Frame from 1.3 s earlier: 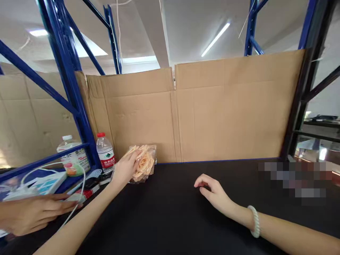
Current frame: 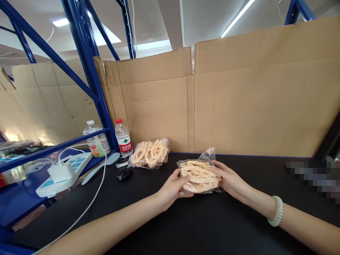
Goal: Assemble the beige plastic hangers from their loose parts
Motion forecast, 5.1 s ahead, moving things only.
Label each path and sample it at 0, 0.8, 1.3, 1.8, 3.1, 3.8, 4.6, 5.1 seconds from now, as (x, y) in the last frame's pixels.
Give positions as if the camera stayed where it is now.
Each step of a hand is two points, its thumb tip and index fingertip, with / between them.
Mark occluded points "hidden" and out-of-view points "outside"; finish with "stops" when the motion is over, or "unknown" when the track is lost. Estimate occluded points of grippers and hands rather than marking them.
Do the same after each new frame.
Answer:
clear plastic bag: (200, 175) (205, 170) (211, 157) (173, 125) (162, 139) stops
beige folding hanger: hidden hidden hidden hidden hidden hidden (202, 153) (202, 178)
beige folding hanger: hidden hidden hidden (219, 175) (213, 161) (226, 156) stops
left hand: (192, 175)/(190, 172) (199, 151)/(196, 154) (204, 139)/(206, 140) (159, 120)/(161, 119) (221, 188)/(208, 161) (196, 160)/(208, 159) (202, 153)/(204, 152) (193, 168)/(192, 165)
right hand: (211, 166)/(210, 161) (223, 177)/(216, 174) (224, 170)/(218, 164) (221, 174)/(213, 162) (221, 167)/(210, 160) (218, 186)/(210, 183) (231, 171)/(226, 154) (225, 179)/(225, 184)

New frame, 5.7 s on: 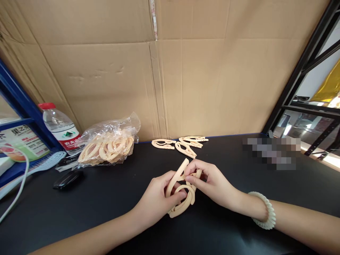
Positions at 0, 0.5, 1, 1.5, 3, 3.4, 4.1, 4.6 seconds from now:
beige folding hanger: (182, 191) (161, 176) (153, 167) (143, 181) (155, 172) (155, 172) (155, 169) (155, 174)
beige hanger end clip: hidden hidden hidden (197, 173) (195, 162) (200, 168) (201, 171) (201, 171)
beige folding hanger: (185, 149) (185, 149) (185, 149) (185, 149) (185, 149) (185, 149) (182, 143) (184, 143)
left hand: (187, 192)/(186, 188) (161, 158)/(159, 158) (176, 183)/(180, 171) (182, 190)/(178, 196) (184, 195)/(183, 200) (180, 191)/(187, 196) (175, 192)/(187, 192) (177, 192)/(191, 177)
right hand: (186, 178)/(186, 179) (196, 164)/(198, 165) (192, 170)/(191, 167) (185, 186)/(198, 197) (193, 168)/(200, 172) (202, 169)/(210, 173) (192, 144)/(190, 144) (188, 180)/(189, 180)

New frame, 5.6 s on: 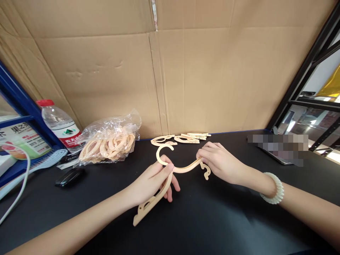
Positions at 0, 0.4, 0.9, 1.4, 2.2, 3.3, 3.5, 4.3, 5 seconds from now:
beige folding hanger: (170, 174) (177, 178) (179, 182) (180, 186) (169, 183) (183, 166) (170, 156) (169, 179) (157, 195)
beige hanger arm piece: hidden hidden hidden (201, 159) (195, 159) (193, 156) stops
beige hanger end clip: hidden hidden hidden hidden hidden hidden hidden (208, 183) (207, 190)
left hand: (175, 162)/(172, 172) (183, 162)/(178, 170) (185, 163)/(183, 177) (187, 165)/(185, 186) (178, 173)/(177, 167) (170, 158)/(169, 158) (156, 145)/(157, 148) (180, 175)/(186, 167) (178, 174)/(177, 182)
right hand: (205, 158)/(203, 165) (190, 173)/(189, 169) (188, 169)/(192, 175) (193, 170)/(195, 181) (199, 174)/(195, 180) (193, 169)/(196, 162) (199, 163)/(191, 154) (192, 169)/(187, 166) (187, 174)/(187, 186)

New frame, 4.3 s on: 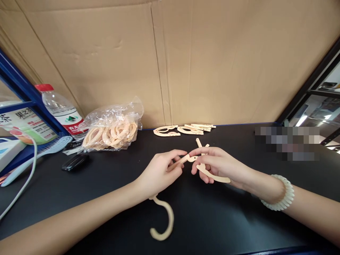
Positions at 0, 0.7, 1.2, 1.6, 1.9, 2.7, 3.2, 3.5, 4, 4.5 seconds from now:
beige folding hanger: (171, 169) (160, 184) (160, 170) (170, 160) (179, 162) (169, 159) (163, 153) (172, 144) (168, 144) (170, 143)
beige hanger end clip: (211, 174) (211, 181) (210, 143) (210, 148) stops
beige hanger hook: hidden hidden hidden hidden hidden hidden (196, 172) (204, 148) (182, 141) (179, 144)
left hand: (182, 165)/(189, 157) (180, 164)/(179, 172) (166, 142)/(165, 151) (157, 141)/(158, 146) (166, 143)/(164, 149) (185, 175)/(184, 179) (181, 173)/(182, 178) (170, 161)/(177, 167) (168, 159)/(175, 160) (164, 158)/(171, 160)
right hand: (195, 160)/(190, 156) (190, 165)/(190, 176) (213, 147)/(206, 150) (220, 140)/(210, 137) (198, 167)/(197, 162) (193, 176)/(201, 183) (198, 167)/(197, 180) (201, 145)/(199, 150) (182, 144)/(179, 150) (189, 151)/(184, 152)

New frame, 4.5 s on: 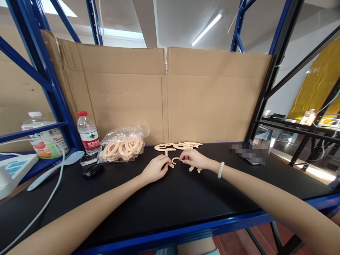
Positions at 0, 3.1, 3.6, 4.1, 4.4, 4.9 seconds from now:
beige hanger hook: (175, 160) (184, 156) stops

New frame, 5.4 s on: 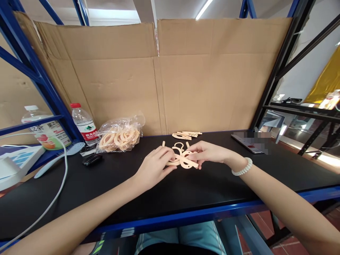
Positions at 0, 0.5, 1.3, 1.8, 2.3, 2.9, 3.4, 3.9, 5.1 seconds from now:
beige folding hanger: (183, 160) (179, 165) (176, 162) (169, 161) (169, 165) (155, 161) (158, 163) (164, 163) (173, 158)
beige hanger end clip: hidden hidden hidden hidden hidden (192, 177) (194, 161) (195, 147) hidden
left hand: (176, 166)/(174, 163) (171, 164)/(175, 155) (166, 153)/(163, 150) (162, 150)/(158, 147) (161, 151)/(158, 147) (185, 178)/(184, 177) (183, 176)/(178, 177) (184, 183)/(177, 183) (185, 183)/(186, 178)
right hand: (188, 157)/(186, 162) (185, 156)/(190, 165) (193, 154)/(197, 157) (195, 158)/(196, 156) (205, 182)/(213, 179) (189, 181)/(201, 183) (185, 173)/(188, 176) (196, 149)/(196, 154) (182, 160)/(182, 163)

